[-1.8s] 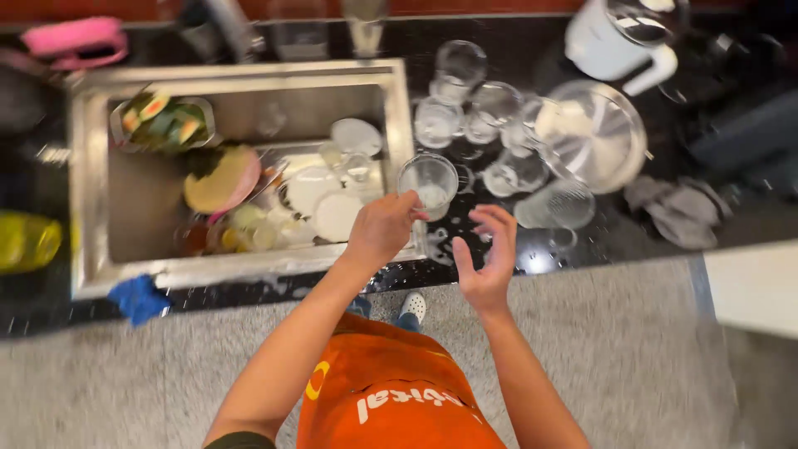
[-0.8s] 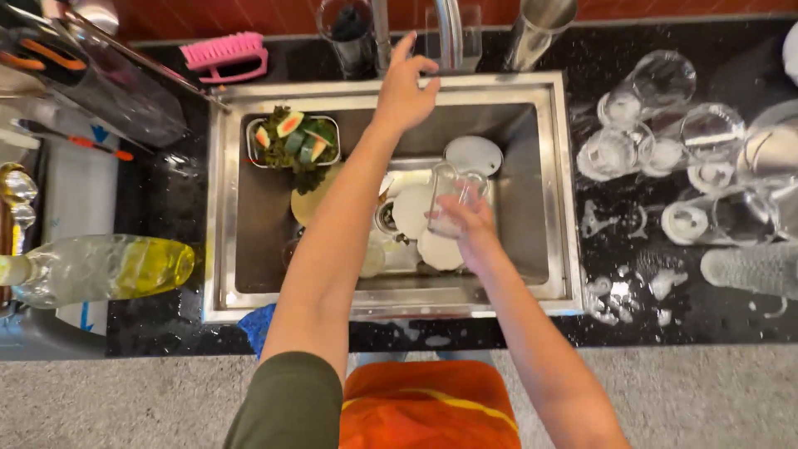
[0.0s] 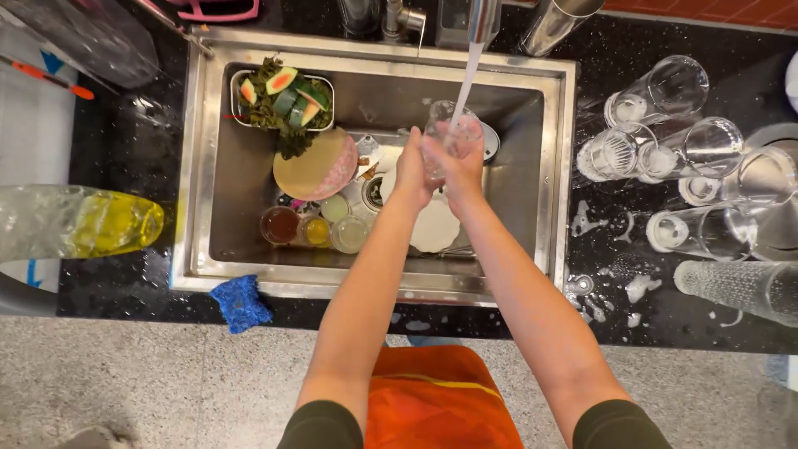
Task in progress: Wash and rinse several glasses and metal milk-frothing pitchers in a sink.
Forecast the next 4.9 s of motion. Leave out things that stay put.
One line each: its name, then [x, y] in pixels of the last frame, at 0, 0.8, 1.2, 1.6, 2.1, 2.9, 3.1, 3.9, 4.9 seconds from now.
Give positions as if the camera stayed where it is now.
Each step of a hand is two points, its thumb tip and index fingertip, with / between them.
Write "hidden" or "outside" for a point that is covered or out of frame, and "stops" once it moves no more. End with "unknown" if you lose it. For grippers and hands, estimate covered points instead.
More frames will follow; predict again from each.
clear glass mug: [451, 135] [428, 127] [440, 121] [442, 133] [433, 137] [439, 133] [428, 137] [437, 146] [460, 185]
left hand: [418, 129]/[438, 133] [397, 116]/[418, 128] [393, 111]/[411, 148] [414, 116]/[421, 122] [415, 116]/[407, 102] [407, 128]/[419, 150] [401, 122]/[419, 139] [411, 109]/[403, 138] outside/[441, 17]
right hand: [431, 143]/[459, 119] [435, 140]/[432, 144] [439, 148]/[430, 148] [438, 149]/[430, 148] [452, 126]/[440, 127] [437, 164]/[436, 164] [428, 165]/[421, 162] [457, 144]/[449, 149] [482, 174]/[483, 181]

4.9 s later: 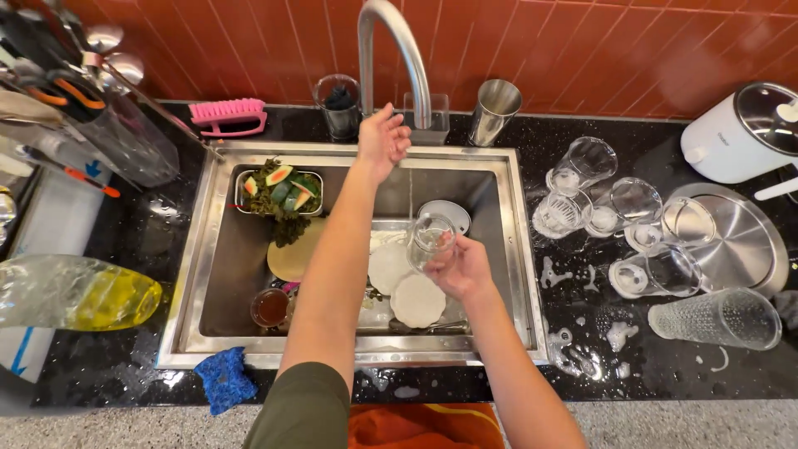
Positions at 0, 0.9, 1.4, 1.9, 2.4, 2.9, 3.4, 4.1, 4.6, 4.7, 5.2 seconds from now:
clear glass mug: [431, 243] outside outside hidden outside outside outside outside hidden hidden hidden
metal faucet handle: [391, 125] hidden hidden hidden hidden hidden hidden hidden hidden hidden [351, 142]
left hand: [389, 104]/[402, 121] outside outside outside outside outside outside outside outside outside [429, 416]/[437, 391]
right hand: [449, 233]/[450, 238] [174, 446]/outside outside outside outside outside outside outside outside outside outside

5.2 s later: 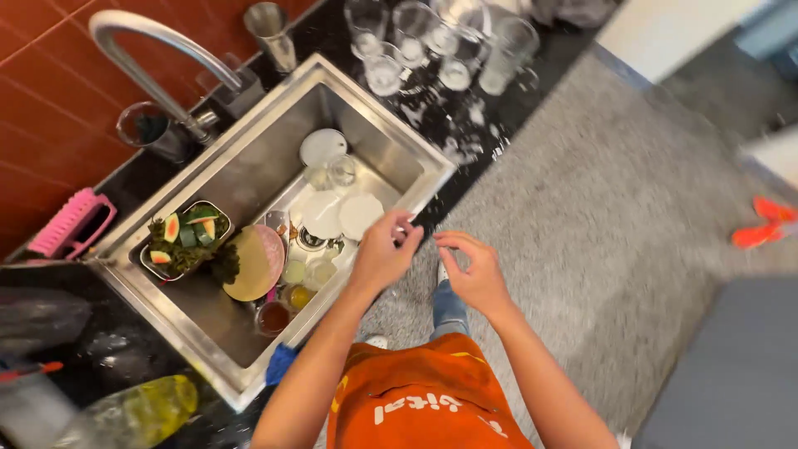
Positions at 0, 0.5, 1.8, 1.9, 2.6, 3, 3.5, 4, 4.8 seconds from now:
short ribbed glass cup: [384, 71] [384, 71] [332, 161] [321, 153] [303, 157] [290, 148] [286, 144] [294, 153] [305, 160]
left hand: [418, 230]/[411, 216] [391, 81]/[382, 70] [246, 99]/[236, 107] [247, 109]/[239, 116] [267, 149]/[283, 147] [259, 153]/[280, 142] [247, 154]/[280, 168] [265, 147]/[265, 151] [254, 143]/[274, 148]
right hand: [442, 252]/[440, 243] [448, 138]/[441, 133] [315, 119]/[298, 145] [309, 113]/[291, 141] [294, 157]/[285, 137] [296, 146]/[294, 144] [294, 146]/[288, 149] [290, 152]/[283, 150] [290, 124]/[290, 136]

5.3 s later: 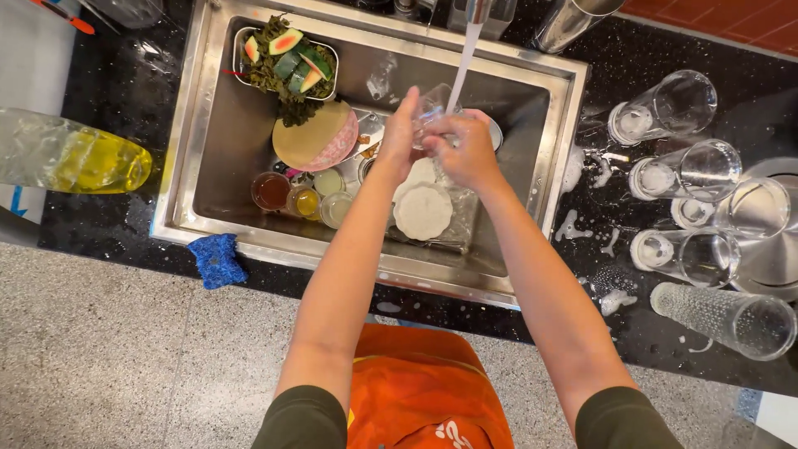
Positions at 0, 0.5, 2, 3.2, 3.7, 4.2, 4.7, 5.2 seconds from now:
short ribbed glass cup: [435, 116] [430, 127] [415, 208] outside outside outside outside outside
left hand: [410, 92]/[436, 107] [408, 98]/[405, 108] [325, 291]/[328, 284] outside outside outside outside outside
right hand: [428, 141]/[430, 134] [446, 121]/[437, 123] [436, 184]/[428, 188] outside outside outside outside outside

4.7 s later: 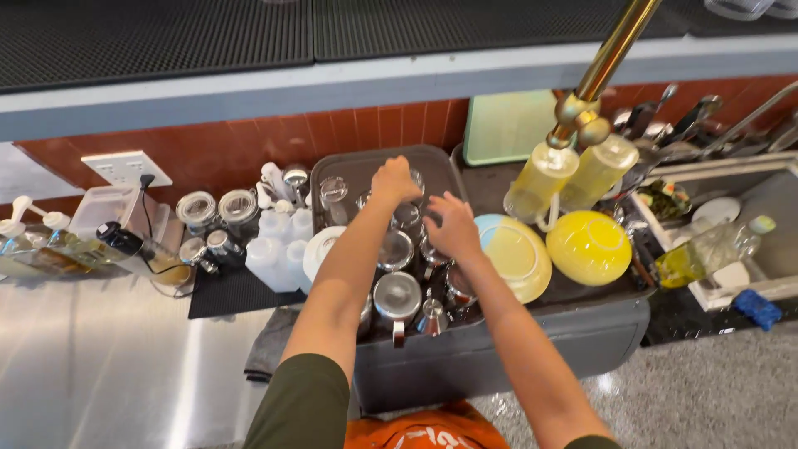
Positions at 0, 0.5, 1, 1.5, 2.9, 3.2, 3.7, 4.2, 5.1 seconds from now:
clear glass mug: outside outside outside outside outside outside outside outside [716, 212]
left hand: [415, 192]/[402, 171] [416, 200]/[403, 183] [452, 263]/[441, 235] [653, 407]/[639, 399] outside outside outside outside [762, 171]/[747, 171]
right hand: [426, 221]/[430, 209] [426, 224]/[428, 216] [467, 243]/[467, 235] [649, 352]/[645, 345] outside outside outside outside [755, 199]/[731, 206]

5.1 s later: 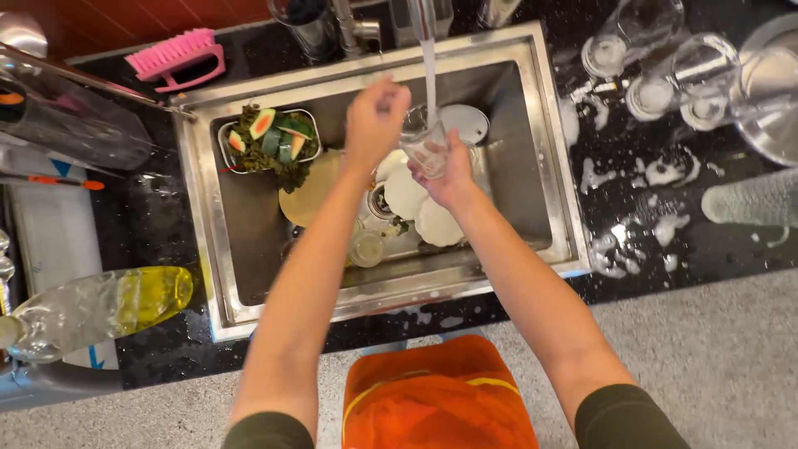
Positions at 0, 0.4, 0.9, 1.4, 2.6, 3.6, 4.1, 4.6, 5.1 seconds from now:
clear glass mug: [424, 142] [432, 146] [445, 129] [445, 123] [406, 138] [460, 127] [421, 142] [421, 137] [440, 163]
left hand: [410, 95]/[403, 89] [417, 114]/[433, 129] [430, 115]/[416, 113] [472, 134]/[432, 99] [367, 127]/[416, 138] [454, 103]/[433, 84] [390, 131]/[419, 131] [374, 131]/[414, 140] [409, 104]/[406, 136]
right hand: [456, 130]/[425, 140] [453, 122]/[452, 122] [472, 106]/[460, 124] [453, 123]/[432, 126] [429, 149]/[413, 150] [478, 116]/[466, 120] [426, 132]/[419, 140] [432, 144]/[421, 148] [467, 144]/[468, 154]

